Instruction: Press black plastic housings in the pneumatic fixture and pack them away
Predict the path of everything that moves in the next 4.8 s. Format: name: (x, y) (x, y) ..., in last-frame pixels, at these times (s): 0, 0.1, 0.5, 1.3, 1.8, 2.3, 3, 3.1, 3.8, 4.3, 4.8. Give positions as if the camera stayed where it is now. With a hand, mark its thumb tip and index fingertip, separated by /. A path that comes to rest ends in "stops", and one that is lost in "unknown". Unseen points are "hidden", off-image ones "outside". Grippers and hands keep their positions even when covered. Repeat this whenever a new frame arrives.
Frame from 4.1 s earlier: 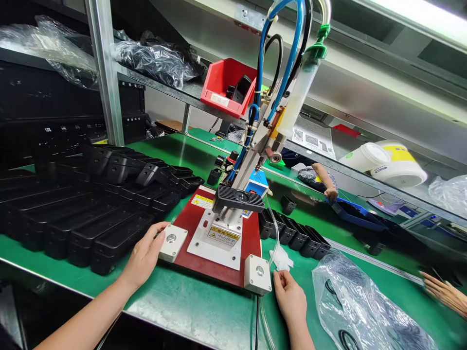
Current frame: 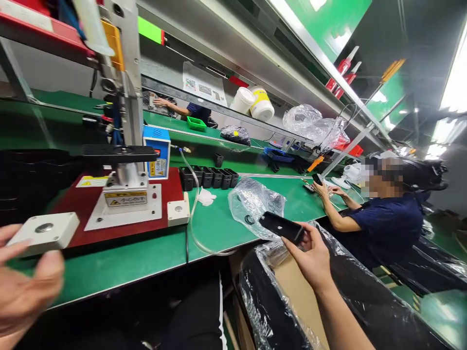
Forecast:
black plastic housing: (282, 227) (249, 223) (122, 242) (113, 243) (126, 250) (122, 212) (119, 141) (120, 142) stops
right hand: (285, 239)/(295, 226) (257, 238)/(268, 218) (143, 262)/(165, 223) (136, 263)/(136, 232) (152, 221)/(148, 223) (147, 193)/(144, 199) (139, 126)/(134, 136) (140, 126)/(133, 136) (146, 129)/(132, 135) (142, 126)/(132, 134) (142, 122)/(133, 137)

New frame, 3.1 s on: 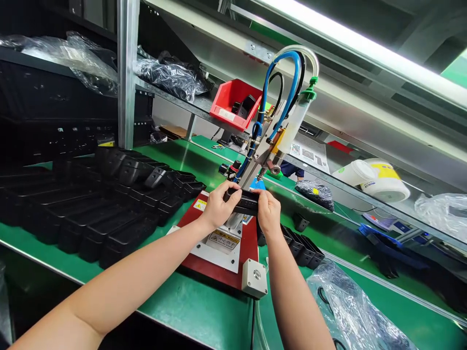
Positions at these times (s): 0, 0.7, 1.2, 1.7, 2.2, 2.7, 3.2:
black plastic housing: (244, 199) (244, 201) (244, 200) (243, 200) (244, 201) (242, 256) (236, 294)
left hand: (239, 191)/(240, 191) (234, 193)/(241, 192) (233, 192)/(235, 184) (234, 193)/(232, 192) (235, 188)/(232, 191) (232, 279)/(241, 234) (232, 311)/(239, 279)
right hand: (263, 191)/(250, 193) (264, 193)/(250, 193) (265, 191)/(251, 193) (263, 187)/(249, 194) (266, 193)/(256, 194) (279, 236)/(260, 231) (245, 272)/(241, 266)

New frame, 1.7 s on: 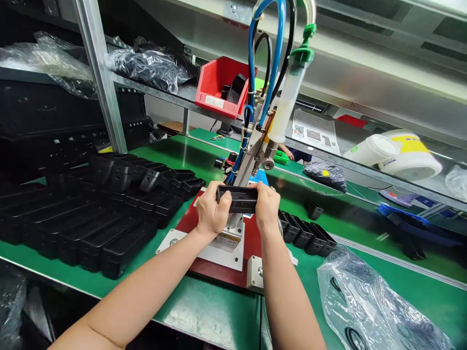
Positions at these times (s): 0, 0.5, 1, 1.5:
black plastic housing: (239, 197) (240, 198) (236, 265) (234, 303)
left hand: (227, 192)/(226, 190) (227, 185)/(226, 189) (225, 292)/(235, 239) (233, 317)/(238, 284)
right hand: (260, 180)/(246, 189) (263, 188)/(253, 189) (277, 241)/(257, 235) (239, 284)/(237, 274)

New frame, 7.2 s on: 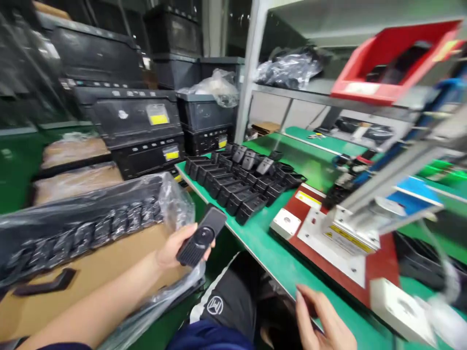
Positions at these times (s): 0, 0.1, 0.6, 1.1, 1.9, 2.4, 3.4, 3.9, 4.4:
black ribbed faceplate: (202, 236) (235, 261) (329, 319) (361, 346) (338, 342) (351, 332) (389, 205) (386, 207) (385, 208)
left hand: (198, 225)/(209, 238) (234, 246)/(243, 267) (316, 334)/(316, 308) outside/(335, 334) (313, 310)/outside (323, 340)/(312, 303) (370, 192)/(366, 188) (364, 200)/(354, 186) (287, 228)/(289, 222)
right hand: (296, 303)/(295, 289) (298, 307)/(303, 282) (340, 337)/(351, 299) outside/(385, 314) (386, 339)/(357, 305) outside/(387, 329) (437, 210)/(414, 206) (431, 225)/(419, 211) outside

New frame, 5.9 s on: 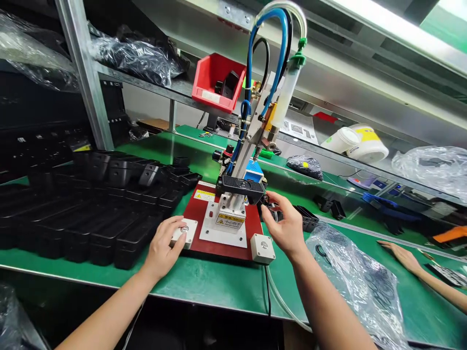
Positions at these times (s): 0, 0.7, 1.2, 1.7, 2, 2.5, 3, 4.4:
black plastic ring: (271, 207) (253, 193) (242, 184) stops
right hand: (265, 207)/(264, 192) (240, 186)/(236, 177) (254, 210)/(258, 194) (264, 253)/(265, 242) (264, 248)/(262, 245) (275, 245)/(270, 240) stops

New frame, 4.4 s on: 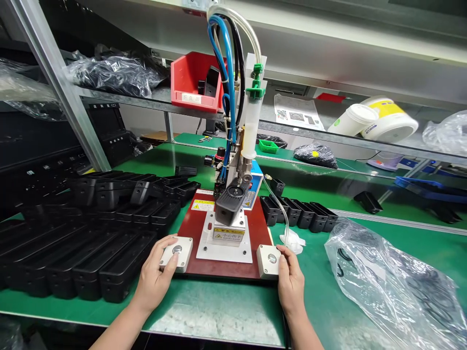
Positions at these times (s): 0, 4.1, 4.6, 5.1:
black plastic housing: hidden (330, 272) (262, 310) (243, 281)
black plastic housing: hidden (324, 300) (343, 342) (343, 342)
left hand: (175, 254)/(177, 241) (175, 270)/(167, 252) (243, 330)/(268, 303) (239, 305)/(239, 261)
right hand: (282, 257)/(278, 249) (328, 273)/(333, 270) (268, 335)/(261, 293) (260, 278)/(256, 256)

